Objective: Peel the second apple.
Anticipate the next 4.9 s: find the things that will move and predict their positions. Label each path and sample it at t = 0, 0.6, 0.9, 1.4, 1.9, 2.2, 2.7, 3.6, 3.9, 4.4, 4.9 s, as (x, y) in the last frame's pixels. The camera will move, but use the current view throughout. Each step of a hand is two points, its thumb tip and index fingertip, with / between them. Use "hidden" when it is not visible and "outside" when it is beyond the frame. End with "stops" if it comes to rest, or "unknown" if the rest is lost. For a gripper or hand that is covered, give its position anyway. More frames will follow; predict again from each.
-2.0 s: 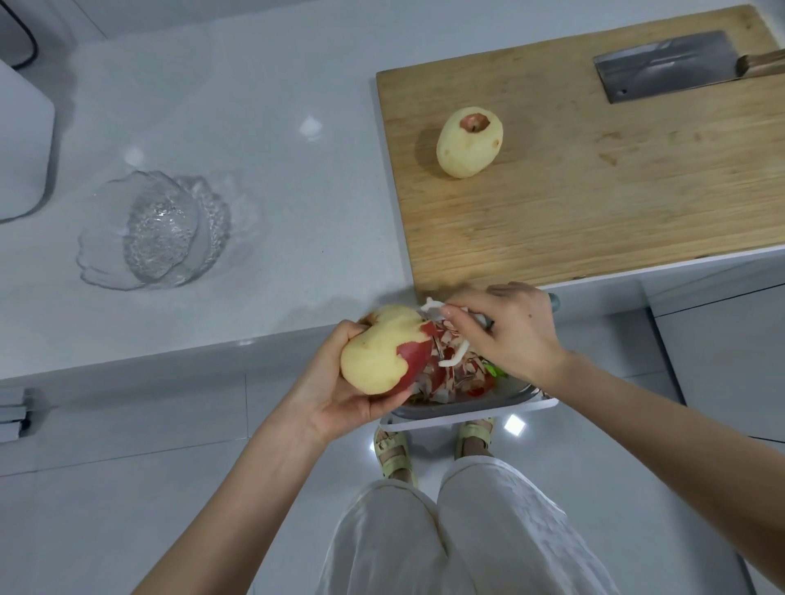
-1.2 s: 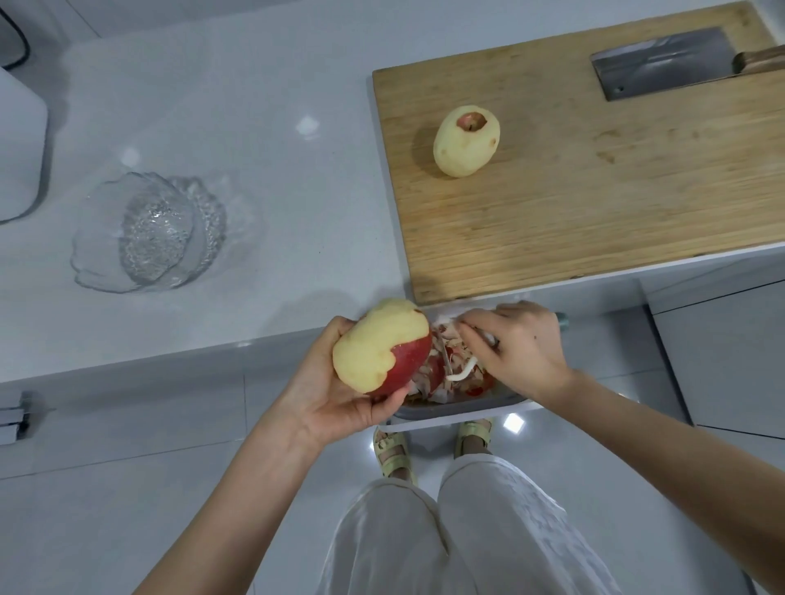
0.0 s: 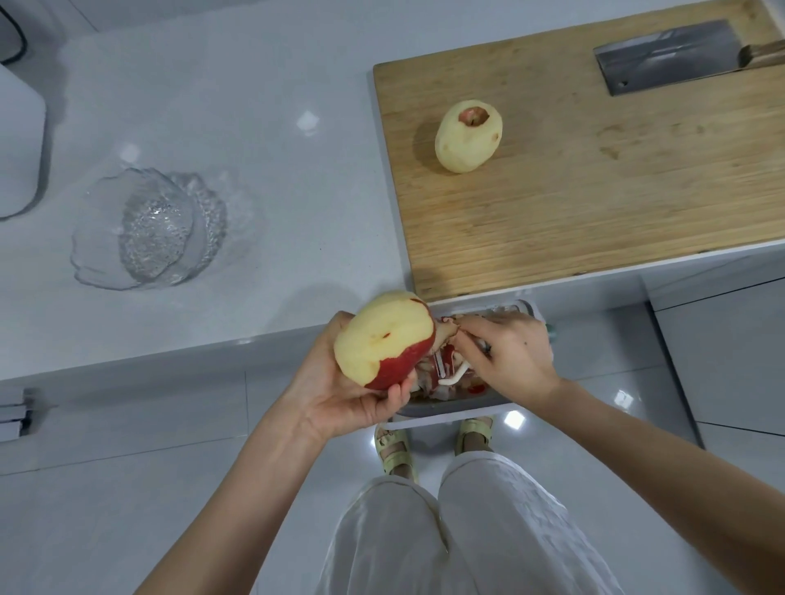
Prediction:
partly peeled red apple: (384, 341) (394, 354) (393, 337) (394, 346) (383, 351) (380, 327) (380, 336) (390, 346) (395, 339) (405, 323) (403, 299)
white peeler with green handle: (478, 347) (475, 358) (464, 346) (467, 334) (470, 329) (490, 327) (491, 325) (475, 346) (490, 353) (502, 343) (503, 348)
left hand: (376, 330)/(423, 357) (398, 352)/(408, 333) (393, 325)/(414, 337) (388, 326)/(416, 344) (375, 324)/(423, 367) (368, 314)/(417, 340) (373, 322)/(407, 346) (374, 320)/(427, 371) (380, 325)/(423, 356) (393, 311)/(423, 331) (392, 287)/(425, 305)
right hand: (460, 326)/(458, 337) (443, 325)/(452, 354) (441, 312)/(438, 361) (438, 305)/(436, 310) (445, 297)/(440, 306) (467, 300)/(460, 310) (465, 294)/(460, 302) (457, 318)/(454, 322) (466, 334)/(474, 347) (492, 334)/(504, 351) (442, 354)/(501, 364)

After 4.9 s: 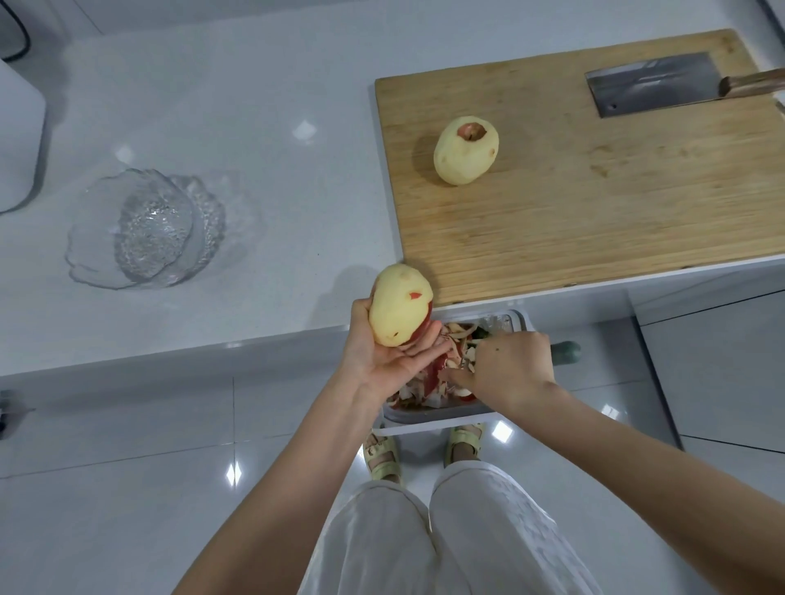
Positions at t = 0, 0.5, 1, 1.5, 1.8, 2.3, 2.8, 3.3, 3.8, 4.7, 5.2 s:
partly peeled red apple: (400, 305) (404, 324) (399, 342) (426, 354) (413, 365) (410, 377) (406, 369) (414, 352) (423, 341) (424, 362) (415, 348)
white peeler with green handle: (497, 356) (476, 329) (475, 342) (477, 351) (473, 355) (474, 334) (486, 327) (489, 340) (478, 359) (467, 325) (486, 344)
left hand: (390, 293)/(421, 312) (393, 309)/(427, 337) (383, 329)/(424, 355) (403, 335)/(420, 338) (439, 358)/(434, 337) (419, 375)/(430, 350) (412, 375)/(421, 335) (425, 373)/(428, 320) (450, 382)/(421, 296) (445, 393)/(431, 324) (437, 397)/(418, 302)
right hand: (436, 360)/(495, 372) (454, 298)/(461, 312) (465, 291)/(442, 335) (464, 294)/(445, 334) (455, 314)/(436, 343) (438, 308)/(431, 312) (458, 297)/(445, 309) (461, 314)/(458, 330) (448, 325)/(452, 348) (425, 308)/(422, 313) (461, 319)/(471, 348)

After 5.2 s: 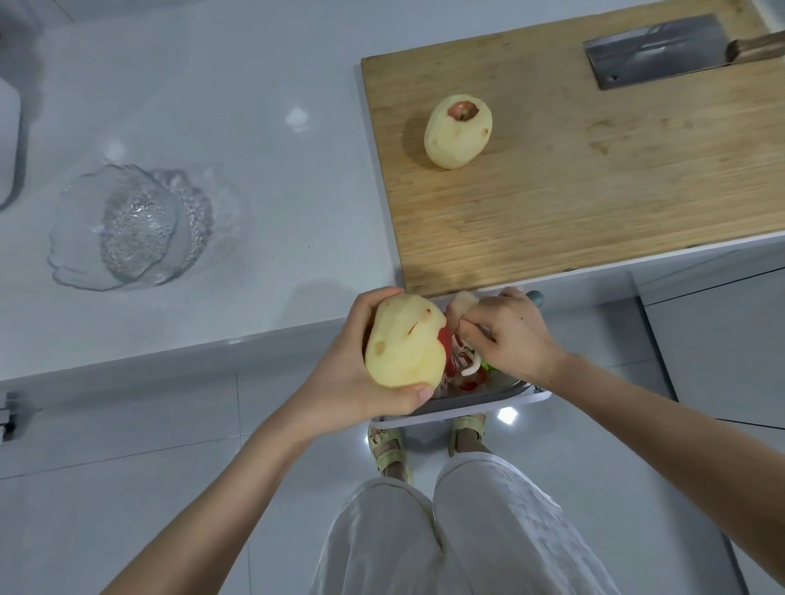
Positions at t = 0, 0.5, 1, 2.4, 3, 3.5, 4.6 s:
partly peeled red apple: (407, 343) (399, 350) (401, 357) (405, 340) (407, 363) (387, 357) (406, 371)
white peeler with green handle: (483, 335) (487, 341) (482, 319) (474, 350) (475, 367) (480, 356) (459, 321)
left hand: (431, 393)/(409, 295) (429, 394)/(404, 303) (424, 407)/(408, 306) (443, 387)/(396, 299) (424, 335)/(421, 328) (395, 343)/(395, 316) (421, 403)/(423, 331)
right hand: (456, 309)/(468, 339) (459, 312)/(465, 338) (446, 287)/(458, 312) (437, 317)/(448, 342) (445, 332)/(439, 356) (465, 328)/(451, 344) (410, 300)/(436, 311)

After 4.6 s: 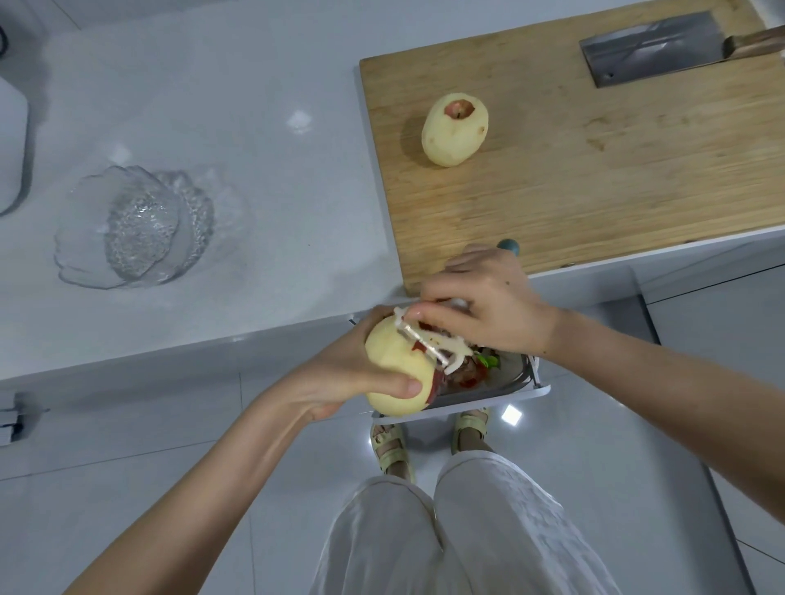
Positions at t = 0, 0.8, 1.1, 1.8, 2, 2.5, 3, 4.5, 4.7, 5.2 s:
partly peeled red apple: (402, 364) (395, 348) (396, 352) (384, 334) (391, 338) (392, 328) (409, 335) (416, 357) (415, 358) (405, 355)
white peeler with green handle: (454, 314) (465, 311) (472, 308) (504, 307) (500, 306) (478, 336) (467, 338) (458, 299) (451, 308) (479, 297)
left hand: (417, 395)/(420, 326) (416, 395)/(404, 308) (412, 393)/(404, 308) (406, 372)/(390, 290) (411, 370)/(398, 293) (416, 352)/(394, 286) (385, 287)/(415, 312) (417, 305)/(441, 330) (397, 300)/(432, 323) (393, 304)/(428, 318)
right hand: (406, 294)/(432, 305) (419, 279)/(439, 299) (434, 272)/(455, 296) (458, 330)/(494, 298) (463, 300)/(489, 293) (450, 302)/(442, 327) (452, 310)/(447, 337) (413, 279)/(425, 286) (402, 280)/(419, 291) (443, 268)/(452, 287)

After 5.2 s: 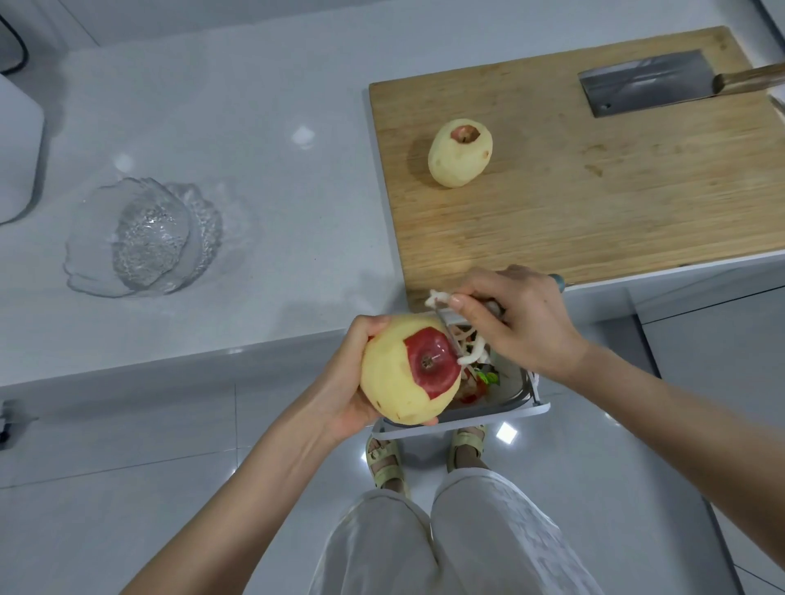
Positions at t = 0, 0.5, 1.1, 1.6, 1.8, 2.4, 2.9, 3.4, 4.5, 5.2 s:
partly peeled red apple: (411, 369) (414, 361) (392, 351) (384, 350) (386, 349) (399, 343) (395, 367) (410, 378) (410, 377) (394, 346)
white peeler with green handle: (485, 314) (465, 314) (483, 331) (497, 343) (506, 339) (461, 329) (493, 317) (464, 329) (460, 331) (491, 354)
left hand: (401, 319)/(433, 334) (405, 313)/(436, 331) (371, 306)/(392, 310) (383, 310)/(391, 314) (379, 312)/(394, 318) (385, 307)/(410, 313) (393, 313)/(444, 349) (414, 325)/(449, 370) (413, 328)/(441, 365) (386, 298)/(406, 314)
right hand: (450, 286)/(458, 304) (426, 288)/(434, 301) (466, 306)/(468, 321) (453, 316)/(466, 330) (493, 347)/(456, 297) (437, 300)/(427, 307) (471, 298)/(466, 310) (431, 310)/(419, 310) (432, 306)/(435, 324) (451, 332)/(478, 358)

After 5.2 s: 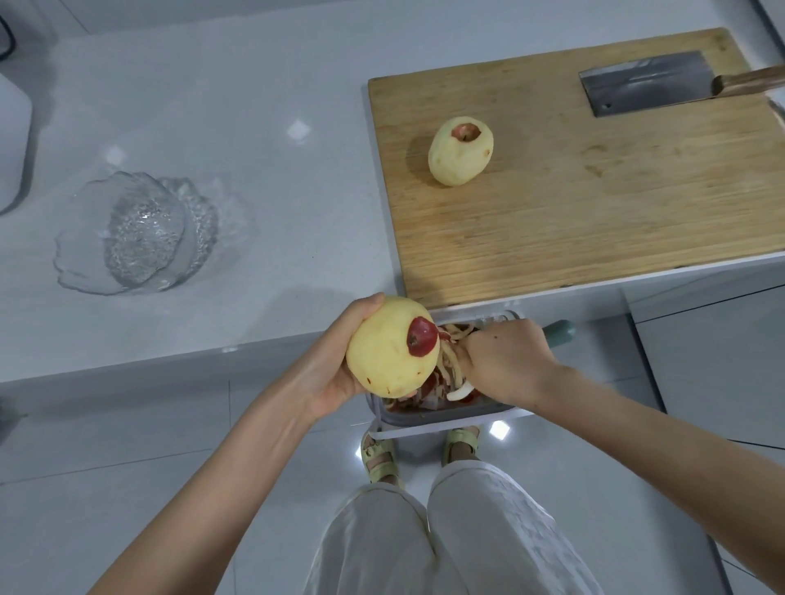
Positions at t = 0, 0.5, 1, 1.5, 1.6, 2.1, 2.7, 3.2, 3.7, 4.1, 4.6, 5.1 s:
partly peeled red apple: (394, 347) (386, 346) (398, 352) (393, 358) (393, 355) (388, 341) (414, 328) (411, 320) (396, 340) (383, 341) (400, 351) (405, 342)
white peeler with green handle: (491, 356) (497, 322) (458, 317) (487, 304) (486, 315) (496, 336) (470, 334) (472, 325) (470, 314) (500, 313) (476, 317) (476, 329)
left hand: (386, 299)/(406, 315) (396, 310)/(403, 314) (394, 304)/(423, 330) (399, 303)/(424, 338) (391, 307)/(411, 327) (415, 340)/(400, 297) (423, 304)/(413, 267) (410, 296)/(423, 300) (400, 308)/(408, 321) (385, 310)/(392, 320) (414, 371)/(405, 316) (403, 340)/(405, 320)
right hand: (451, 333)/(477, 360) (494, 304)/(471, 304) (424, 299)/(420, 305) (464, 286)/(455, 300) (464, 288)/(458, 308) (436, 325)/(469, 319) (432, 290)/(414, 313) (434, 280)/(425, 315) (437, 293)/(424, 281) (470, 291)/(457, 288) (441, 292)/(425, 289) (451, 298)/(439, 317)

